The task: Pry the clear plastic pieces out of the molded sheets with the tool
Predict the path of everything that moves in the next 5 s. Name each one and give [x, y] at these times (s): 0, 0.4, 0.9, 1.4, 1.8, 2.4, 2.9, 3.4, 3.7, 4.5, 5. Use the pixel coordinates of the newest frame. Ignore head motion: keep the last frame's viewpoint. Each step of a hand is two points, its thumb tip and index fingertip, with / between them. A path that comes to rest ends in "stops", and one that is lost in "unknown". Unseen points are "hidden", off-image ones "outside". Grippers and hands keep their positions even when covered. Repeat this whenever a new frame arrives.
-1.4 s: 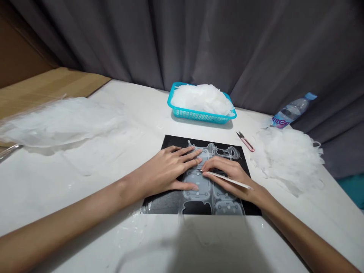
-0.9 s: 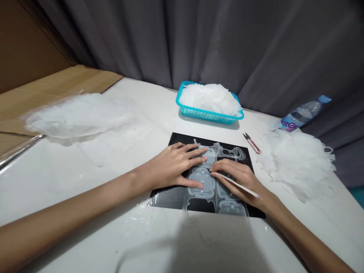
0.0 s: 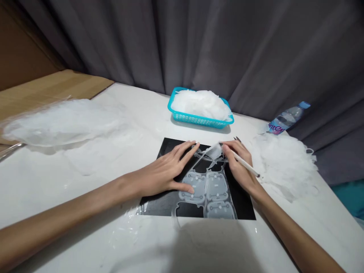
white flat prying tool: [242, 162] [241, 193] [222, 188] [223, 189] [219, 180] [228, 180] [221, 181] [224, 186] [227, 174] [222, 184] [237, 174]
clear molded plastic sheet: [206, 180] [204, 186] [206, 186] [207, 187] [210, 187] [210, 187] [209, 190] [212, 188] [212, 187] [209, 189] [211, 186]
clear square plastic piece: [213, 152] [194, 164] [193, 168] [198, 167] [197, 177] [203, 173] [201, 188] [205, 176] [211, 185] [199, 178] [204, 171]
left hand: [198, 189]/[200, 150] [202, 154]/[204, 170] [205, 169]/[203, 170] [207, 172]/[201, 174] [209, 181]/[202, 183] [202, 167]/[201, 173] [205, 179]/[196, 189] [206, 192]/[207, 197] [206, 190]/[210, 192] [204, 182]/[205, 183] [204, 166]/[201, 166]
right hand: [227, 144]/[221, 145] [208, 183]/[197, 177] [207, 172]/[201, 158] [208, 175]/[205, 154] [215, 167]/[208, 160] [210, 167]/[210, 173] [203, 173]/[206, 176] [214, 184]/[220, 185] [215, 168]/[217, 171] [210, 173]/[212, 176] [220, 158]/[220, 158]

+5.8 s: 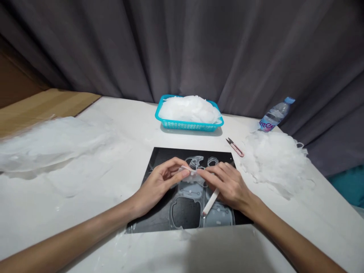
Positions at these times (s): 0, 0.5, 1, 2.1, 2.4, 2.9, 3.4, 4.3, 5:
white flat prying tool: [211, 202] [207, 193] [210, 188] [246, 185] [247, 188] [241, 189] [248, 201] [254, 161] [255, 188]
clear square plastic piece: [191, 173] [168, 123] hidden hidden hidden hidden hidden hidden hidden
clear square plastic piece: [212, 172] [212, 172] [212, 172] [212, 172] [212, 172] [212, 172] [212, 172] [225, 147] [206, 177]
left hand: [190, 172]/[190, 172] [172, 113]/[161, 118] [169, 105]/[162, 103] [212, 205]/[217, 178] [213, 206]/[218, 175] [213, 208]/[216, 174] [211, 208]/[216, 174] [214, 195]/[214, 155] [217, 172]/[214, 176]
right hand: [205, 179]/[196, 172] [203, 168]/[201, 166] [206, 165]/[204, 162] [224, 187]/[221, 187] [225, 187]/[220, 189] [222, 189]/[217, 191] [225, 195]/[219, 194] [238, 147]/[229, 149] [239, 166]/[221, 160]

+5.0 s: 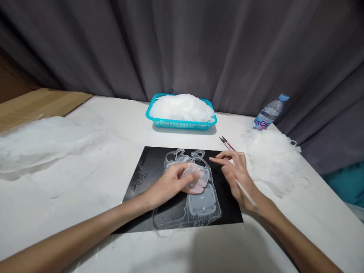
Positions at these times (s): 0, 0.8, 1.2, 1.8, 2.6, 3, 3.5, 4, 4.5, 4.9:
white flat prying tool: [243, 190] [234, 180] [227, 174] [224, 210] [212, 196] [211, 195] [228, 178] [213, 169] [206, 180] [204, 185]
clear molded plastic sheet: [187, 193] [198, 190] [197, 187] [192, 192] [186, 193] [189, 192] [191, 186] [185, 188] stops
clear square plastic piece: [195, 178] [205, 186] [206, 189] [197, 177] hidden hidden hidden hidden hidden hidden
clear square plastic piece: [175, 166] [175, 166] [175, 166] [175, 166] [175, 166] [191, 175] [184, 169] [177, 167] stops
left hand: [205, 173]/[203, 177] [203, 187]/[204, 192] [204, 191]/[210, 190] [198, 178]/[205, 179] [164, 83]/[157, 88] [182, 175]/[184, 175] [176, 178]/[184, 172] [169, 196]/[180, 181] stops
right hand: [227, 167]/[211, 161] [210, 177]/[211, 183] [219, 160]/[219, 162] [210, 182]/[210, 182] [205, 174]/[205, 176] [203, 178]/[202, 170] [219, 158]/[213, 161] [187, 174]/[191, 178] [184, 182]/[183, 183] [183, 184]/[180, 184]

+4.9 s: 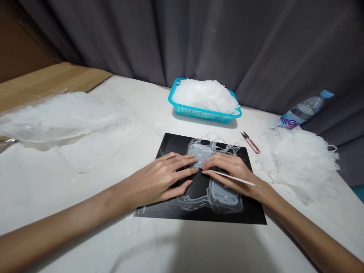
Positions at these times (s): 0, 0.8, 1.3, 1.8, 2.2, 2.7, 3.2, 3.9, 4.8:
white flat prying tool: [231, 177] [236, 179] [228, 196] [223, 207] [224, 207] [254, 145] [240, 193] [238, 197] [217, 176]
clear molded plastic sheet: [209, 178] [209, 178] [209, 178] [206, 172] [206, 170] [205, 164] [209, 156] [201, 173] [204, 175]
clear square plastic piece: [200, 155] [200, 155] [200, 155] [193, 161] [192, 160] [217, 136] [187, 166] [186, 176] [192, 184]
left hand: [191, 182]/[203, 170] [186, 179]/[201, 171] [183, 174]/[198, 169] [200, 170]/[201, 179] [199, 170]/[199, 178] [189, 168]/[183, 179] [184, 145]/[189, 162] [197, 170]/[193, 168] [201, 180]/[194, 177]
right hand: [207, 173]/[204, 173] [212, 174]/[207, 174] [203, 172]/[198, 163] [201, 178]/[194, 170] [201, 178]/[195, 170] [231, 131]/[227, 137] [202, 181]/[197, 183] [216, 164]/[202, 143] [200, 168]/[199, 171]

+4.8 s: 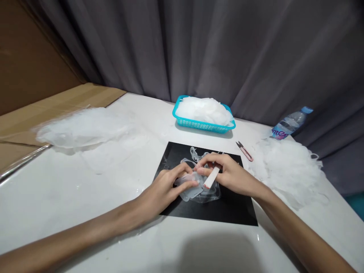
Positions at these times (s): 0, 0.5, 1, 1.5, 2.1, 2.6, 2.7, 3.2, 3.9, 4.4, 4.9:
white flat prying tool: [212, 177] [204, 171] [212, 171] [206, 188] [224, 173] [219, 191] [218, 191] [214, 182] [201, 189] [213, 189] [257, 182]
clear molded plastic sheet: [201, 178] [199, 174] [197, 178] [196, 175] [199, 176] [199, 176] [199, 177] [199, 177] [193, 171] [195, 173] [200, 167]
clear square plastic piece: [191, 186] [187, 177] [187, 172] [188, 181] [188, 174] [190, 175] [189, 175] [187, 173] [198, 106] hidden hidden
left hand: [198, 181]/[193, 180] [188, 175]/[191, 177] [190, 162]/[186, 163] [189, 184]/[195, 191] [192, 170]/[192, 167] [191, 171]/[192, 168] [192, 172]/[192, 168] [190, 168]/[187, 157] [206, 107]/[204, 102] [201, 130]/[200, 131] [211, 197]/[216, 181]
right hand: [198, 171]/[197, 174] [201, 154]/[202, 158] [193, 162]/[193, 166] [198, 172]/[199, 176] [207, 155]/[203, 151] [200, 171]/[197, 168] [200, 172]/[197, 167] [201, 167]/[200, 170] [196, 172]/[197, 171] [208, 164]/[203, 170] [238, 170]/[224, 177]

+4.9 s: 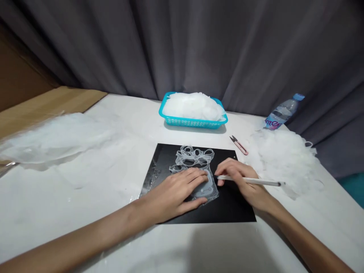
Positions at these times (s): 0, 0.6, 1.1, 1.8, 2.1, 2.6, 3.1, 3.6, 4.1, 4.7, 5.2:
white flat prying tool: [253, 180] [246, 204] [245, 205] [246, 215] [249, 211] [248, 225] [255, 179] [233, 238] [242, 202] [227, 187] [247, 187]
clear molded plastic sheet: [193, 168] [196, 166] [196, 166] [196, 166] [196, 166] [196, 166] [202, 166] [200, 161] [199, 161] [200, 162] [201, 163]
clear square plastic piece: [204, 186] [202, 180] [202, 180] [202, 180] [202, 180] [202, 180] [219, 160] [200, 183] [196, 179] [199, 188] [193, 187]
left hand: [206, 200]/[211, 182] [204, 222]/[208, 205] [204, 231]/[213, 201] [201, 240]/[212, 204] [201, 238]/[215, 202] [196, 227]/[211, 203] [198, 211]/[208, 198] [204, 174]/[203, 185] [204, 180]/[201, 167] [211, 191]/[209, 184] [209, 193]/[200, 191]
right hand: [231, 170]/[219, 177] [217, 200]/[213, 202] [216, 203]/[211, 203] [214, 202]/[209, 203] [217, 200]/[214, 201] [212, 195]/[205, 189] [232, 157]/[226, 155] [205, 211]/[195, 200] [220, 177]/[210, 181] [220, 172]/[222, 179] [224, 176]/[218, 165]

